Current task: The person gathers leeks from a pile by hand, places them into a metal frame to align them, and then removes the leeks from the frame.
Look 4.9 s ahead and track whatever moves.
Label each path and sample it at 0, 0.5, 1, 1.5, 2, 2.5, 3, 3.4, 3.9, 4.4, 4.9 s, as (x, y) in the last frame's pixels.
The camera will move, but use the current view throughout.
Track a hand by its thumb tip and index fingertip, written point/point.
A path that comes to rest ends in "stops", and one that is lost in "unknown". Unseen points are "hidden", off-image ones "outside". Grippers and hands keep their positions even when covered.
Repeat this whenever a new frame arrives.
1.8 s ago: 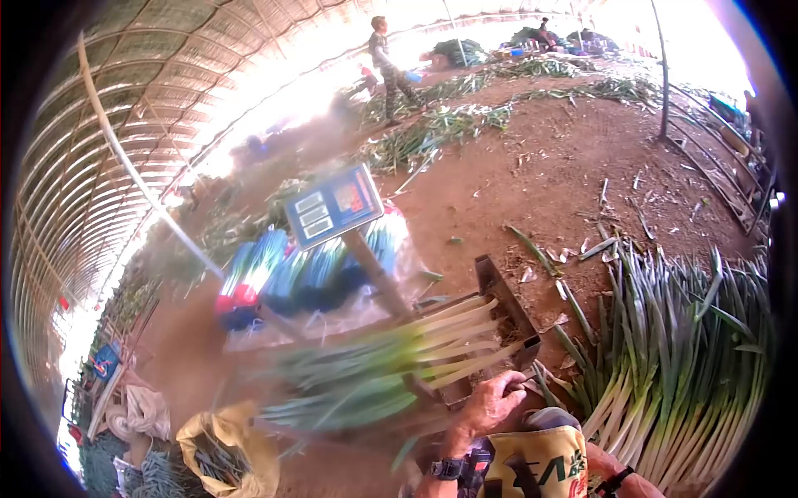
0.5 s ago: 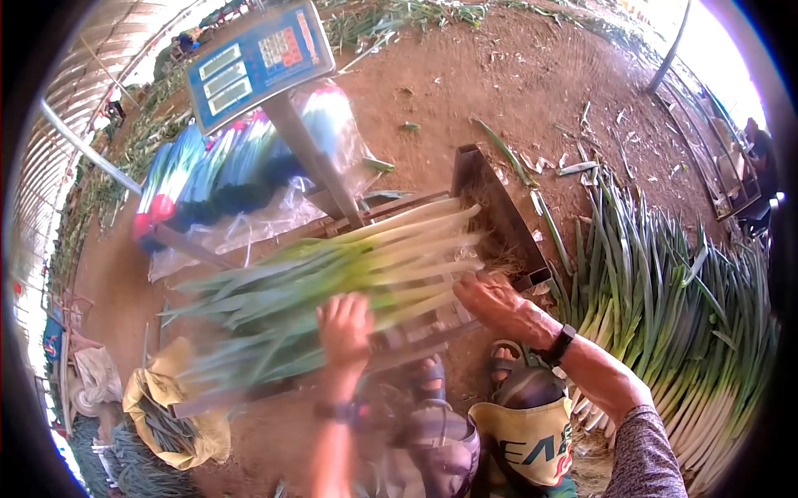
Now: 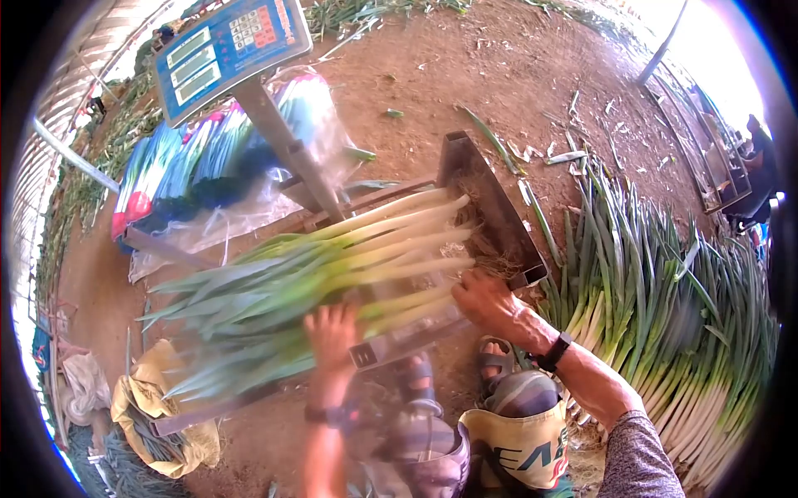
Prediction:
bunch of leeks: (322, 284) (332, 276) (325, 281) (313, 285) (318, 281) (322, 273) (323, 267) (322, 270) (321, 273) (322, 277) (323, 280)
left hand: (360, 324)/(353, 303) (351, 315)/(347, 298) (362, 319)/(361, 302) (374, 327)/(362, 308) (359, 303)/(347, 280) (359, 290)/(353, 273) (361, 301)/(361, 285) (359, 301)/(359, 286) (349, 282)/(342, 259) (339, 281)/(335, 252) (357, 297)/(357, 269)
right hand: (469, 303)/(464, 295) (473, 308)/(466, 294) (471, 302)/(466, 289) (445, 263)/(442, 258) (438, 242)/(438, 233) (431, 284)/(421, 265) (449, 281)/(440, 258) (453, 257)/(446, 240) (457, 271)/(457, 248) (443, 237)/(440, 226) (461, 246)/(457, 227)

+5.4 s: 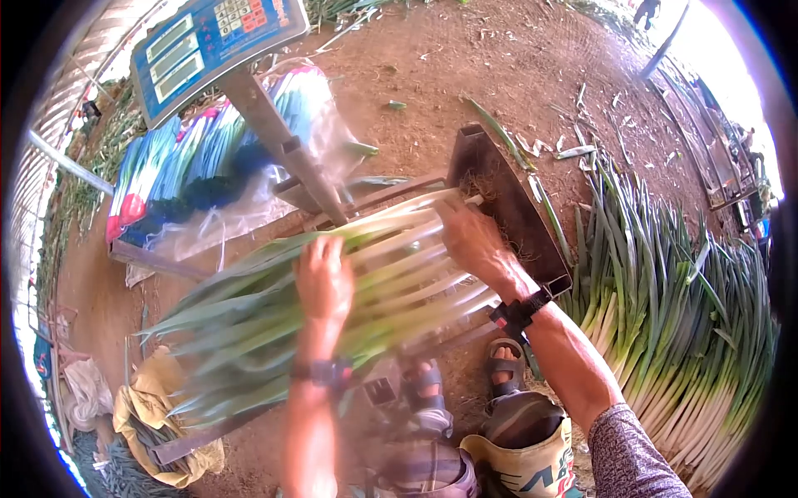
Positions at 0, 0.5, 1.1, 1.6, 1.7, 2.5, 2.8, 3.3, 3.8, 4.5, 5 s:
bunch of leeks: (330, 293) (327, 292) (330, 289) (330, 294) (330, 293) (350, 282) stops
bunch of leeks: hidden hidden hidden hidden hidden hidden hidden (650, 368) (644, 365) (658, 356) (645, 344)
left hand: (346, 264)/(342, 237) (341, 277)/(338, 261) (349, 281)/(347, 261) (351, 281)/(346, 262) (351, 281)/(346, 262) (329, 302)/(321, 277) (321, 312)/(313, 281) (352, 462)/(337, 430) (538, 451)/(532, 438) (546, 440)/(534, 433) (544, 438)/(532, 430)
right hand: (453, 222)/(442, 213) (439, 242)/(445, 233) (457, 265)/(449, 255) (439, 229)/(432, 227) (440, 226)/(435, 225) (554, 251)/(548, 231) (671, 343)/(667, 346) (634, 427)/(634, 426) (620, 422)/(629, 412) (627, 425)/(623, 422) (605, 403)/(610, 395)

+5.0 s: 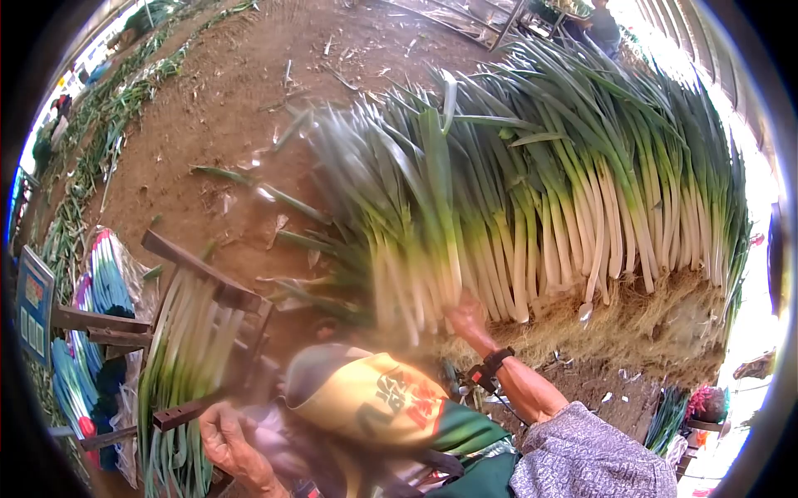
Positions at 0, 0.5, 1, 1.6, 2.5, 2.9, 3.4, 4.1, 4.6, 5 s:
bunch of leeks: (443, 224) (447, 228) (461, 265) (427, 234) (173, 418) (194, 407) (193, 405) (205, 397) stops
left hand: (221, 410)/(227, 407) (240, 388)/(242, 384) (471, 300)/(457, 293) (455, 299)/(439, 265) (163, 426)/(164, 411) (218, 430)/(215, 423) (201, 411)/(180, 399) (205, 407)/(179, 396) (244, 441)/(234, 432) (260, 459)/(260, 450)
right hand: (443, 304)/(449, 292) (455, 304)/(454, 303) (487, 372)/(477, 356) (473, 417)/(456, 399) (171, 356)/(162, 351) (209, 335)/(182, 337) (223, 332)/(191, 321) (286, 338)/(268, 324) (412, 312)/(421, 300) (405, 306)/(414, 303)

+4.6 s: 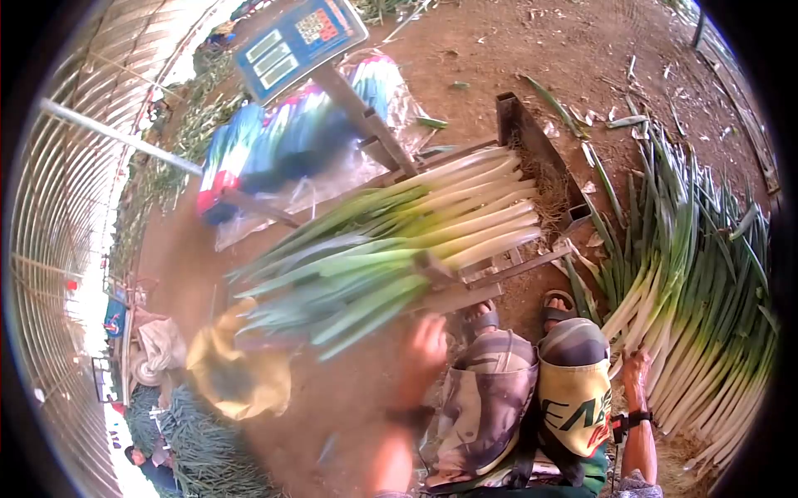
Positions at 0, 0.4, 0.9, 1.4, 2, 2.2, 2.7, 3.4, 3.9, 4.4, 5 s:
bunch of leeks: (667, 280) (667, 280) (675, 291) (668, 285) (644, 275) (659, 282) (693, 243) (307, 159) (385, 223) (393, 217) (398, 208)
left hand: (441, 334)/(441, 319) (419, 352)/(426, 345) (447, 357)/(452, 350) (442, 358)/(446, 351) (427, 356)/(430, 349) (419, 356)/(422, 349) (351, 304)/(344, 294) (404, 258)/(394, 239) (404, 265)/(394, 244) (404, 225)/(397, 206) (409, 212)/(407, 203)
right hand: (625, 352)/(636, 351) (629, 345)/(632, 348) (638, 351)/(664, 331) (650, 341)/(660, 336) (628, 323)/(629, 319) (644, 326)/(642, 326) (695, 290)/(686, 278) (408, 150)/(365, 114) (447, 205)/(415, 191) (482, 195)/(479, 192) (479, 206)/(476, 200)

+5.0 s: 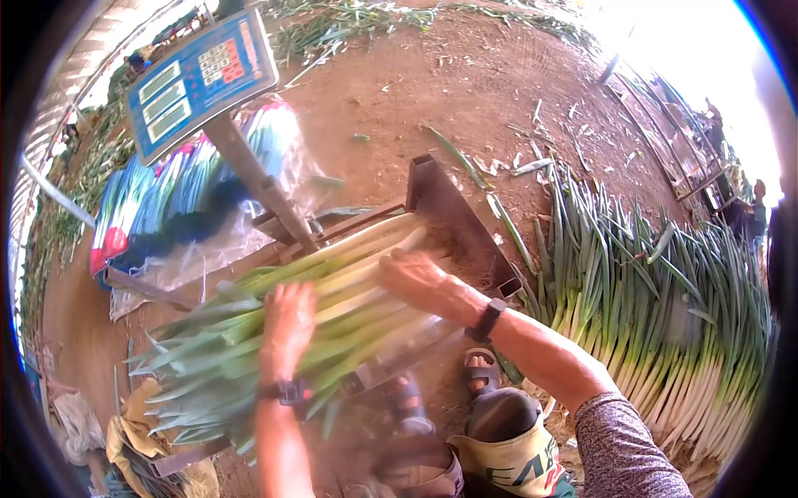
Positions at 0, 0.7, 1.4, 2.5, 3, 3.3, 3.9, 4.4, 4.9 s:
bunch of leeks: (299, 293) (293, 291) (302, 293) (333, 289) (333, 289) hidden hidden hidden hidden
left hand: (313, 299)/(310, 286) (314, 298)/(308, 281) (328, 303)/(324, 286) (285, 310)/(273, 299) (303, 309)/(298, 285) (269, 341)/(257, 314) (436, 455)/(400, 432) (506, 424)/(494, 413) (498, 422)/(486, 407)
right hand: (393, 286)/(388, 279) (396, 277)/(393, 273) (414, 251)/(413, 253) (403, 287)/(402, 261) (507, 368)/(515, 351) (621, 396)/(617, 395) (615, 432)/(615, 432) (622, 418)/(641, 404) (604, 410)/(629, 403)

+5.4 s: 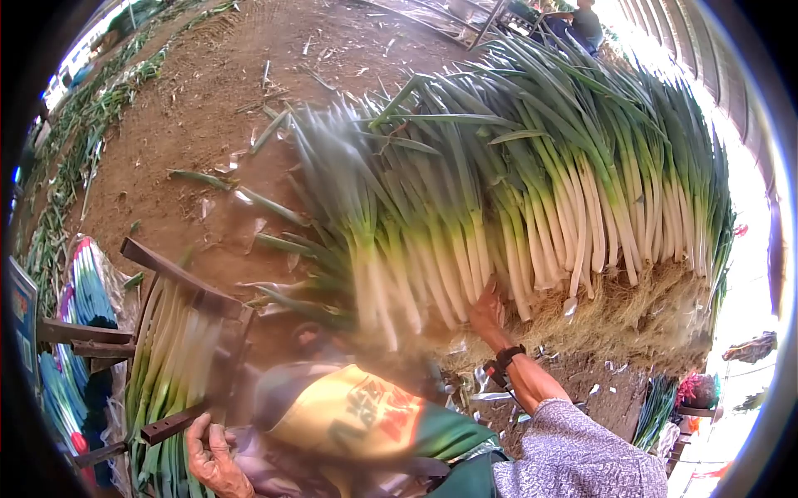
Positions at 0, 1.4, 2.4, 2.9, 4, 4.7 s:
bunch of leeks: (459, 230) (435, 275) (353, 255) (301, 263) hidden (131, 397)
left hand: (212, 427)/(206, 416) (454, 297)/(455, 303) (401, 313)/(399, 288) (314, 322)/(319, 289) unknown
right hand: (463, 298)/(496, 275) (470, 395)/(464, 347) (436, 415)/(465, 325) (418, 382)/(420, 311) unknown

